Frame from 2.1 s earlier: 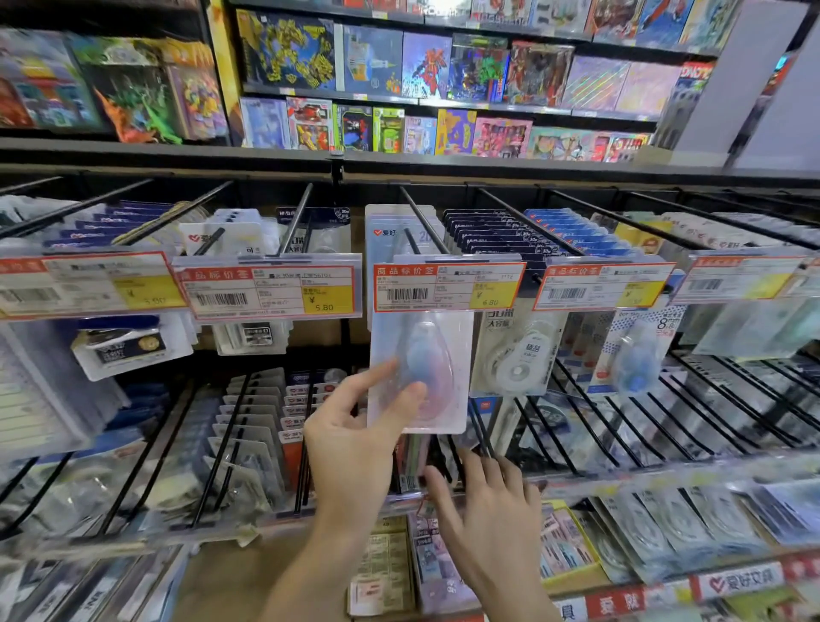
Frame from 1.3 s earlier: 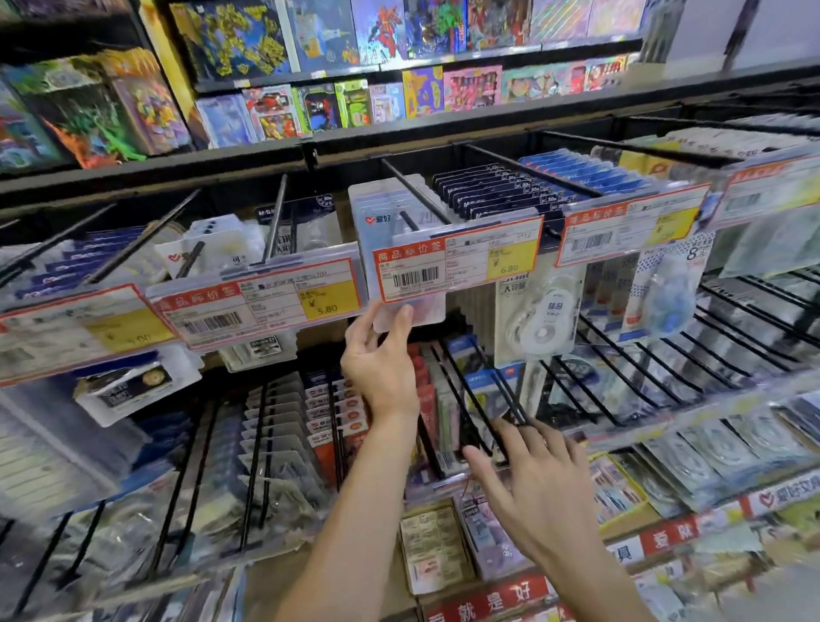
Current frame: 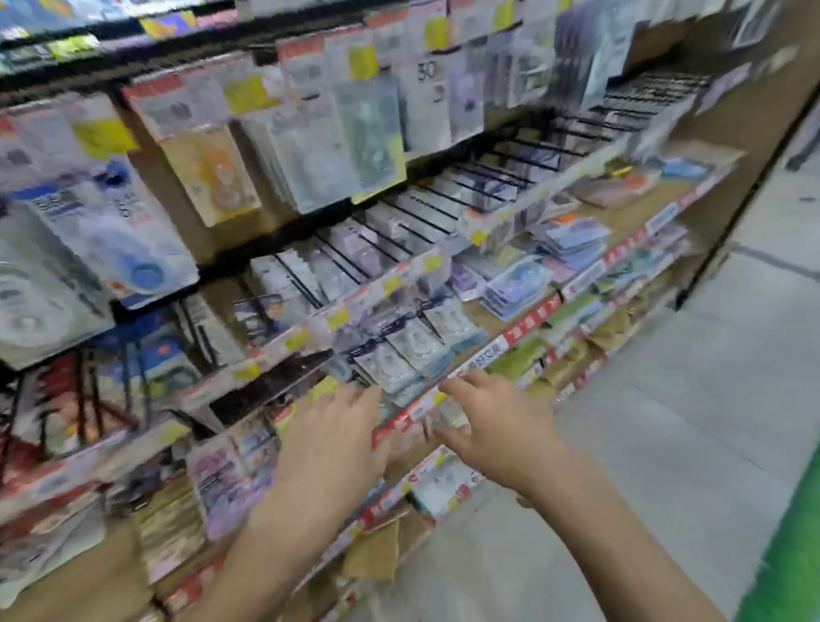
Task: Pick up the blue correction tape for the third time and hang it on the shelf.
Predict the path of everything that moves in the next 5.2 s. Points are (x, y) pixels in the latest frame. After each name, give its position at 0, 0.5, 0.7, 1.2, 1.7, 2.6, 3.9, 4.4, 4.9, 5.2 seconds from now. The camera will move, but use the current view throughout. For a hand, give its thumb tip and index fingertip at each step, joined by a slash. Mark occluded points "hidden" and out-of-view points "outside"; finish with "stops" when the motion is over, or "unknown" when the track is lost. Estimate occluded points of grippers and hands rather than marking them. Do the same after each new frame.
blue-pink correction tape pack: (571, 231) (571, 231) (571, 231) (571, 231) (571, 231) (578, 238) (615, 226) (635, 221) stops
left hand: (402, 426)/(380, 392) (673, 369)/(639, 341) (724, 326)/(697, 304) (715, 244)/(688, 244) (697, 229)/(670, 231) (636, 233)/(615, 240) (601, 221)/(576, 241) (604, 226)/(578, 243) (603, 231)/(581, 242) (612, 227)/(590, 232)
right hand: (431, 417)/(438, 381) (671, 377)/(669, 358) (725, 335)/(722, 324) (728, 256)/(721, 252) (715, 232)/(700, 233) (614, 210)/(603, 215) (642, 209)/(628, 205) (664, 203)/(648, 199) (662, 199)/(646, 197) (662, 196)/(648, 193)

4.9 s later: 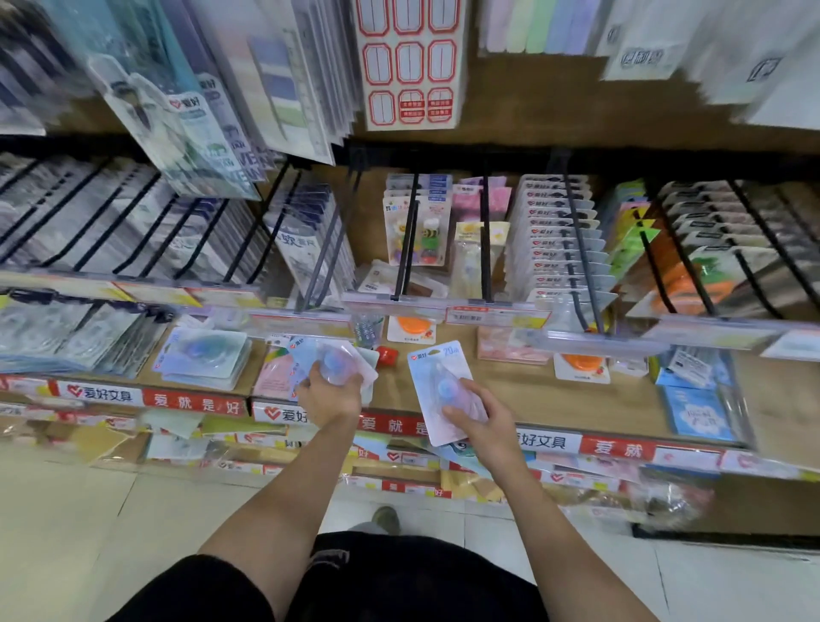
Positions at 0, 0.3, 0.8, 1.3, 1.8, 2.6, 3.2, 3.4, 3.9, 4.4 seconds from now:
blue-pink correction tape pack: (446, 391) (452, 388) (385, 427) (171, 479) outside outside outside outside outside outside
blue-pink correction tape pack: (336, 363) (346, 363) (298, 434) (51, 544) outside outside outside outside outside outside
left hand: (360, 375)/(321, 364) (360, 381)/(337, 362) (309, 457)/(288, 441) (72, 563)/(48, 559) outside outside outside outside outside outside
right hand: (445, 408)/(457, 383) (453, 405)/(464, 381) (386, 448)/(391, 420) (168, 513)/(172, 480) outside outside outside outside outside outside

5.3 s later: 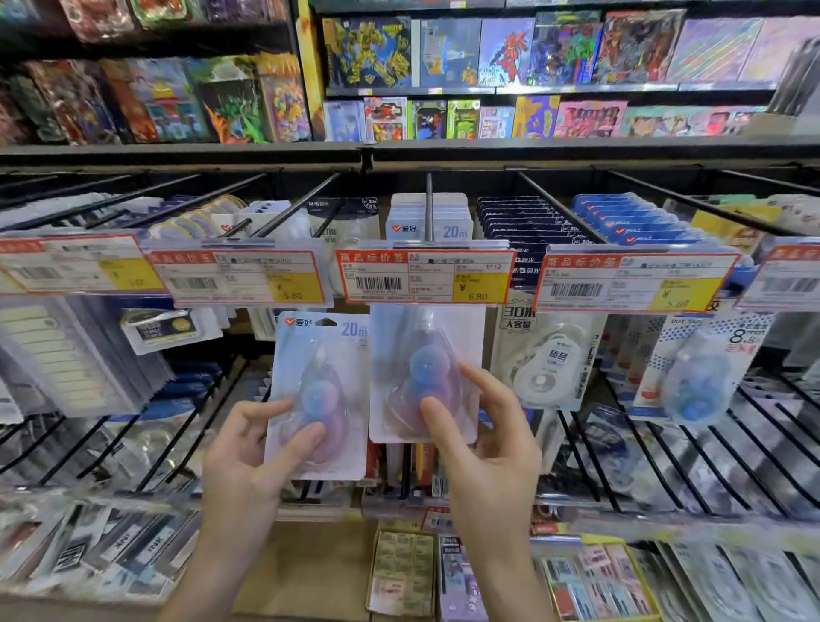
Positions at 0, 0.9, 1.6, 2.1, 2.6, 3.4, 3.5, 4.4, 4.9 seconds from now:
blue-pink correction tape pack: (427, 360) (415, 302) (426, 290) hidden hidden hidden hidden hidden hidden
blue-pink correction tape pack: (319, 395) (291, 410) (323, 436) (417, 399) (417, 375) (416, 375) (418, 366) (416, 370) (421, 306)
left hand: (317, 430)/(295, 406) (297, 444)/(273, 419) (335, 487)/(309, 445) (419, 444)/(386, 408) (413, 411)/(386, 378) (403, 399)/(381, 363) (406, 390)/(379, 356) (413, 402)/(384, 375) (414, 335)/(391, 327)
right hand: (427, 409)/(455, 370) (415, 339)/(445, 315) (409, 408)/(420, 381) (446, 468)/(470, 475) (446, 476)/(476, 478) stops

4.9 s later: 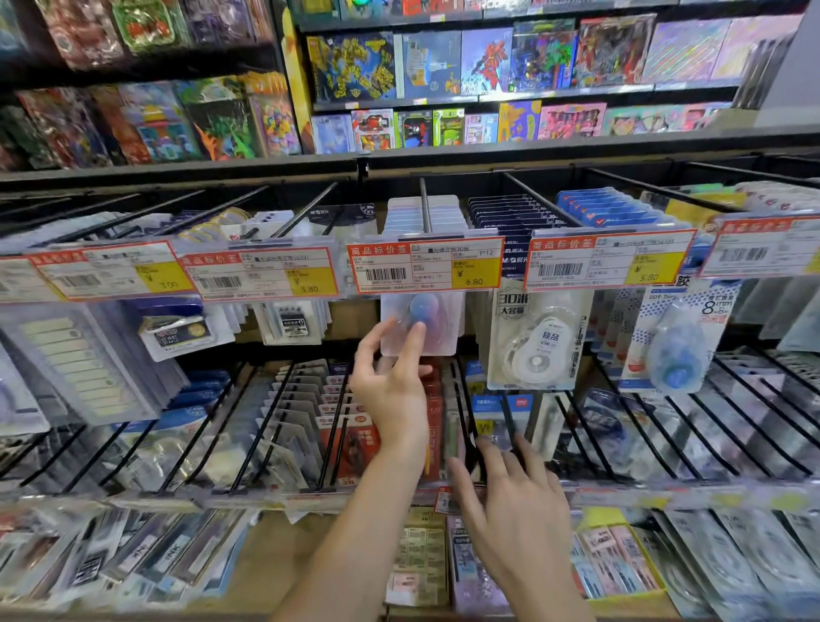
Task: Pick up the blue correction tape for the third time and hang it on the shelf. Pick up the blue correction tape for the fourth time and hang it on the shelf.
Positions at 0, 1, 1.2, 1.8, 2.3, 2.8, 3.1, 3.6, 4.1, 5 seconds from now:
left hand: (416, 327)/(394, 321) outside/(497, 587) outside outside outside outside outside outside outside outside
right hand: (454, 461)/(480, 463) outside outside outside outside outside outside outside outside outside

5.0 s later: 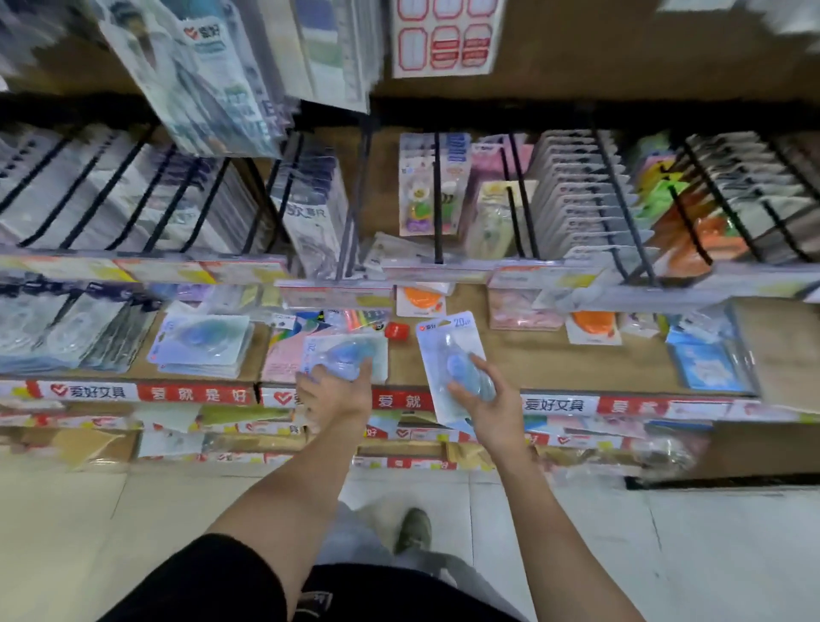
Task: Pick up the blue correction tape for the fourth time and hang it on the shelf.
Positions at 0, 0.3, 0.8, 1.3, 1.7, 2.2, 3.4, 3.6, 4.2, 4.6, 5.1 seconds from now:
blue-green correction tape pack: (456, 367) (486, 378) (459, 380) (338, 402) (54, 499) outside outside outside outside outside outside
blue-green correction tape pack: (346, 355) (352, 351) (353, 363) (266, 407) outside outside outside outside outside outside outside
left hand: (368, 359)/(317, 369) (387, 337)/(325, 360) (390, 387)/(337, 359) (289, 427)/(257, 399) (3, 567)/outside outside outside outside outside outside outside
right hand: (449, 384)/(466, 361) (479, 392)/(500, 368) (452, 397)/(471, 374) (334, 421)/(350, 396) (79, 522)/(79, 489) outside outside outside outside outside outside

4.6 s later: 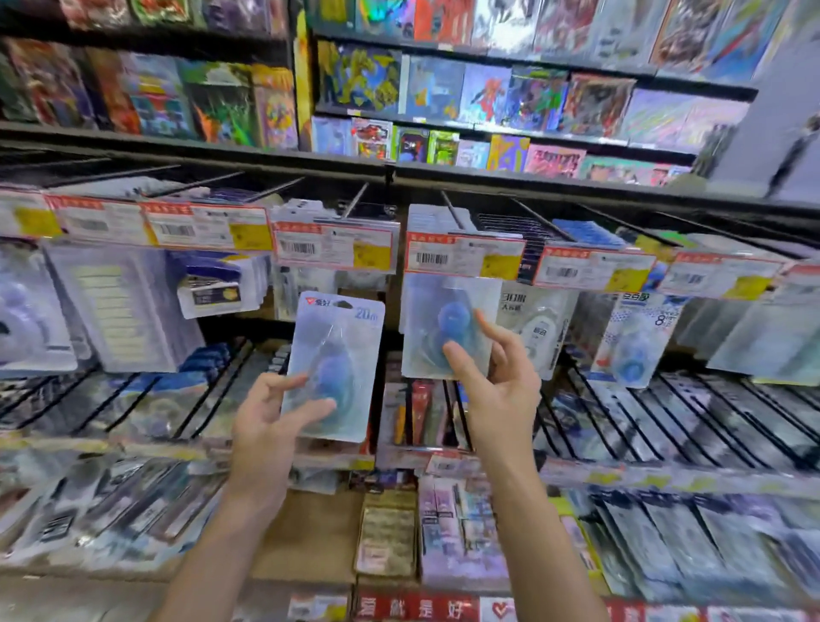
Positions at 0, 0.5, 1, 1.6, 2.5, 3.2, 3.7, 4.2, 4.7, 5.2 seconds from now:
blue-green correction tape pack: (450, 318) (439, 332) (432, 301) (436, 290) (440, 256) hidden hidden hidden hidden hidden
blue-green correction tape pack: (333, 365) (327, 377) (322, 388) (328, 396) (427, 350) (445, 325) (443, 316) (437, 299) (424, 306) (424, 306)
left hand: (332, 403)/(309, 393) (323, 413)/(303, 395) (319, 424)/(299, 400) (332, 436)/(305, 411) (421, 388)/(401, 361) (443, 361)/(422, 338) (442, 344)/(422, 324) (439, 327)/(420, 309) (471, 457)/(459, 407) outside
right hand: (449, 343)/(467, 316) (451, 359)/(476, 325) (438, 330)/(456, 312) (439, 327)/(456, 303) (459, 429)/(468, 420) (457, 435)/(463, 435) (459, 434)/(464, 434) (457, 437)/(468, 441) (529, 480)/(532, 448) outside

